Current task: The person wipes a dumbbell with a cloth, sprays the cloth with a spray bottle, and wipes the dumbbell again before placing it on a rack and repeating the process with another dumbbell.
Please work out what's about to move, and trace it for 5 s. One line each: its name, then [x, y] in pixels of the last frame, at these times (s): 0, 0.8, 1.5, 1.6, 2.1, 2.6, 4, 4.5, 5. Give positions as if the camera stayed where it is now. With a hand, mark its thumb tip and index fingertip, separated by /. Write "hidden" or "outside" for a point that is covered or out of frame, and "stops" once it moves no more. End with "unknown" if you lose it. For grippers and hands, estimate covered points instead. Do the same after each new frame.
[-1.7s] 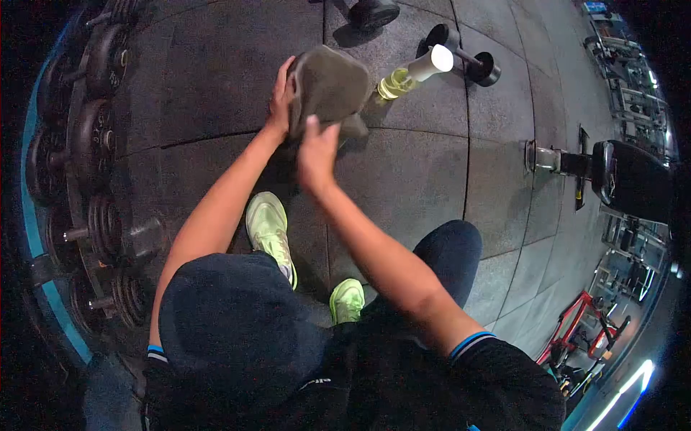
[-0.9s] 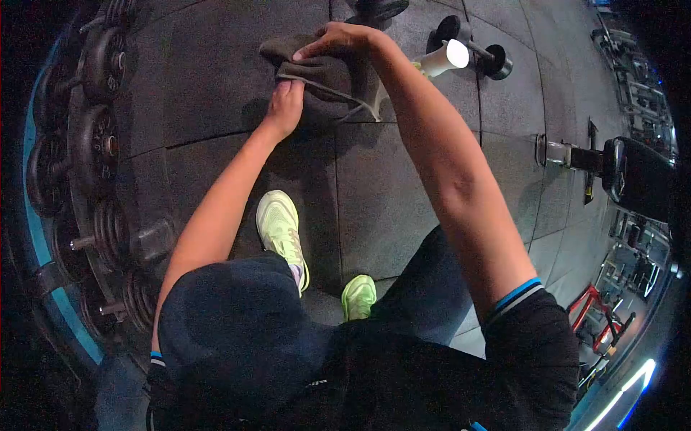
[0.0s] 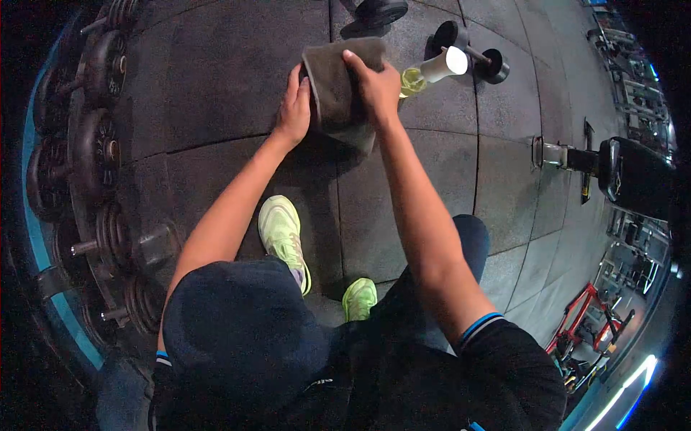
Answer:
dark olive cloth: [339, 92] [314, 78] [376, 190] [383, 178] [388, 194] stops
black plate dumbbell: hidden hidden hidden [339, 90] [339, 90] [332, 109] [339, 166] [322, 111] [328, 114]
left hand: [304, 79]/[302, 63] [298, 93]/[307, 78] unknown
right hand: [349, 54]/[364, 57] [324, 96]/[340, 60] [404, 188]/[406, 180] [412, 174]/[419, 168] [392, 140]/[397, 126] [369, 99]/[367, 92] [332, 149]/[343, 154] [313, 102]/[327, 103] [429, 73]/[452, 60]

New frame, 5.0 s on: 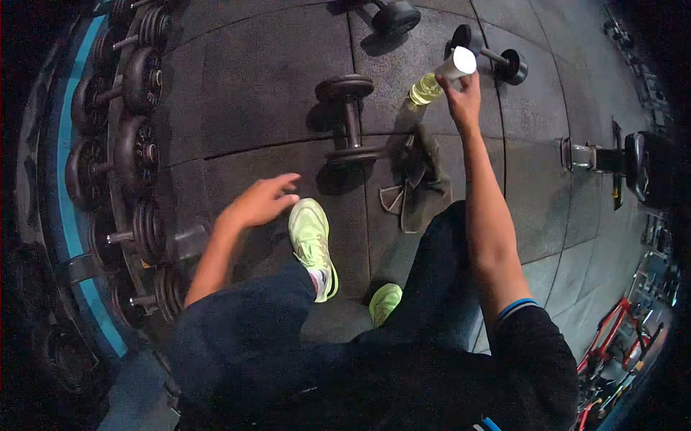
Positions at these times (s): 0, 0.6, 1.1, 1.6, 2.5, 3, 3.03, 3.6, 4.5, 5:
spray bottle with white top and yellow liquid: [441, 79] [474, 125] [442, 174] [429, 174] [426, 165] [427, 165] [427, 166] [448, 147] [487, 128] [488, 124]
left hand: [295, 200]/[297, 176] [394, 368]/[412, 323] [409, 365]/[433, 331] [404, 374]/[427, 341] [405, 378]/[425, 342] unknown
right hand: [440, 75]/[463, 60] [496, 97]/[489, 92] [421, 162]/[426, 150] [410, 158]/[411, 143] [408, 142]/[410, 124] [411, 140]/[416, 127] [411, 140]/[416, 127] [442, 113]/[452, 102] [479, 113]/[494, 120] [428, 154]/[437, 159]

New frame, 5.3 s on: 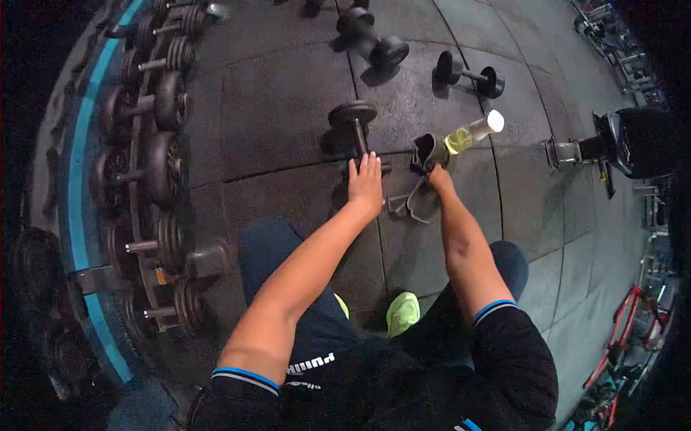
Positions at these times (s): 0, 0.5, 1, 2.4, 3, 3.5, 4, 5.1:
dark olive cloth: [422, 181] [375, 152] [314, 107] [331, 116] [320, 120] [342, 124] [344, 127] [324, 132]
black plate dumbbell: [358, 138] [357, 139] [347, 129] [352, 142] [340, 140] [348, 133] [348, 133] [347, 139]
left hand: [380, 194]/[378, 160] [375, 183]/[378, 158] [397, 144]/[389, 126] [348, 175]/[349, 150] [333, 182]/[331, 171] [344, 175]/[347, 174] [341, 175]/[343, 173] [343, 172]/[326, 154]
right hand: [425, 172]/[434, 170] [432, 134]/[436, 140] [420, 102]/[419, 119] [350, 136]/[349, 142] [352, 167]/[361, 168] [348, 144]/[355, 146] [364, 163]/[372, 161] [346, 177]/[348, 171]

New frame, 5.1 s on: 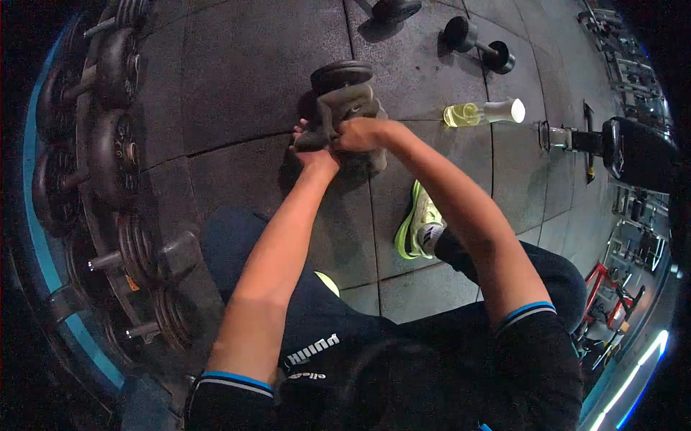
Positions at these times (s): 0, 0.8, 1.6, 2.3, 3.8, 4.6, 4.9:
dark olive cloth: [345, 114] [384, 138] [372, 107] [375, 114] [374, 112] [382, 135] [363, 150]
black plate dumbbell: [342, 103] [374, 102] [358, 100] [363, 100] [357, 100] [358, 86] [358, 86]
left hand: [334, 143]/[314, 120] [361, 148]/[356, 131] [345, 150]/[350, 136] [380, 161]/[357, 144] [378, 157]/[358, 142] [371, 156]/[376, 118] [362, 114]/[340, 107]
right hand: [342, 152]/[343, 143] [369, 129]/[379, 132] [359, 131]/[365, 126] [364, 132]/[368, 133] [349, 119]/[358, 121] [376, 150]/[373, 130] [423, 123]/[405, 124]

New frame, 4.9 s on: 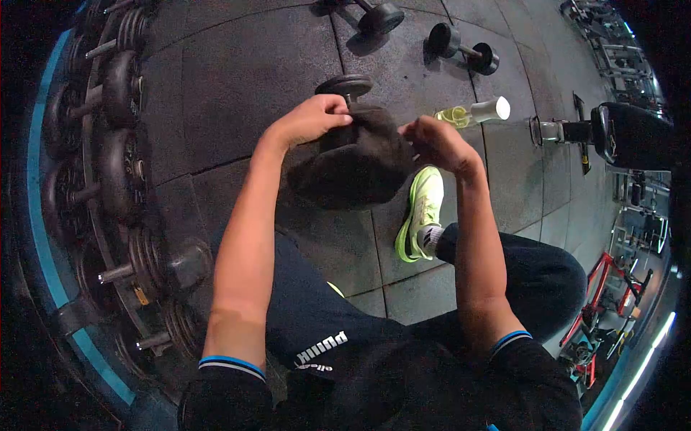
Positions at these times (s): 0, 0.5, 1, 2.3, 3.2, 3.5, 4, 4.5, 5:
dark olive cloth: [356, 157] [373, 120] [339, 107] [352, 103] [320, 128] [329, 116] [321, 126] [338, 99] [301, 109]
black plate dumbbell: [345, 95] [345, 95] [345, 95] [345, 95] [336, 111] [326, 119] [308, 135] [300, 126] [316, 119]
left hand: [353, 124]/[332, 119] [349, 98]/[352, 85] [322, 108]/[322, 81] [296, 128]/[291, 118] [291, 116]/[295, 102] [291, 109]/[295, 96] [291, 115]/[289, 104] [317, 157]/[311, 149] [328, 143]/[302, 133]
right hand: [409, 127]/[393, 130] [411, 96]/[416, 91] [352, 65]/[373, 92] [309, 108]/[344, 94] [311, 105]/[301, 112] [294, 113]/[308, 117] [315, 146]/[320, 143] [322, 88]/[333, 81] [267, 87]/[279, 91]

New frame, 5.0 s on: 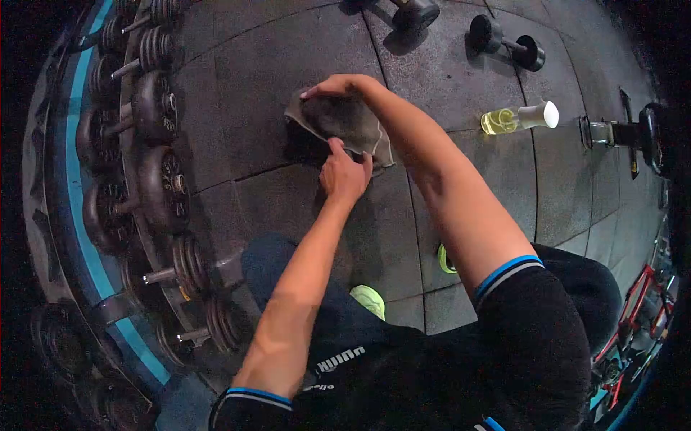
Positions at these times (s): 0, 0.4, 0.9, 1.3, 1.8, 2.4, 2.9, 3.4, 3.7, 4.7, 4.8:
dark olive cloth: [339, 119] [334, 106] [328, 100] [327, 103] [355, 108] [333, 111] [362, 106] [511, 174] [493, 172] [509, 171] [509, 171]
black plate dumbbell: [345, 142] [345, 138] [342, 138] [342, 134] [342, 138] [346, 141] [344, 143] [336, 137] [339, 142] [343, 89] [348, 92]
spray bottle with white top and yellow liquid: [519, 119] [519, 119] [519, 119] [519, 119] [519, 119] [519, 119] [519, 119] [519, 119] [519, 119] [513, 114] [505, 113]
left hand: [367, 155]/[340, 145] [369, 157]/[347, 151] [364, 162]/[348, 156] [375, 156]/[355, 150] [372, 162]/[360, 153] [372, 154]/[354, 160] [364, 159]/[344, 160] [350, 133]/[337, 138] [350, 113]/[344, 122] [359, 84]/[354, 92] [361, 85]/[356, 93]
right hand: [300, 98]/[315, 99] [321, 94]/[345, 98] [329, 84]/[341, 88] [326, 89]/[335, 89] [300, 114]/[307, 111] [335, 115]/[340, 91] [404, 106]/[400, 97] [535, 180]/[534, 174] [500, 178]/[508, 157] [514, 99]/[522, 86] [504, 94]/[510, 78]

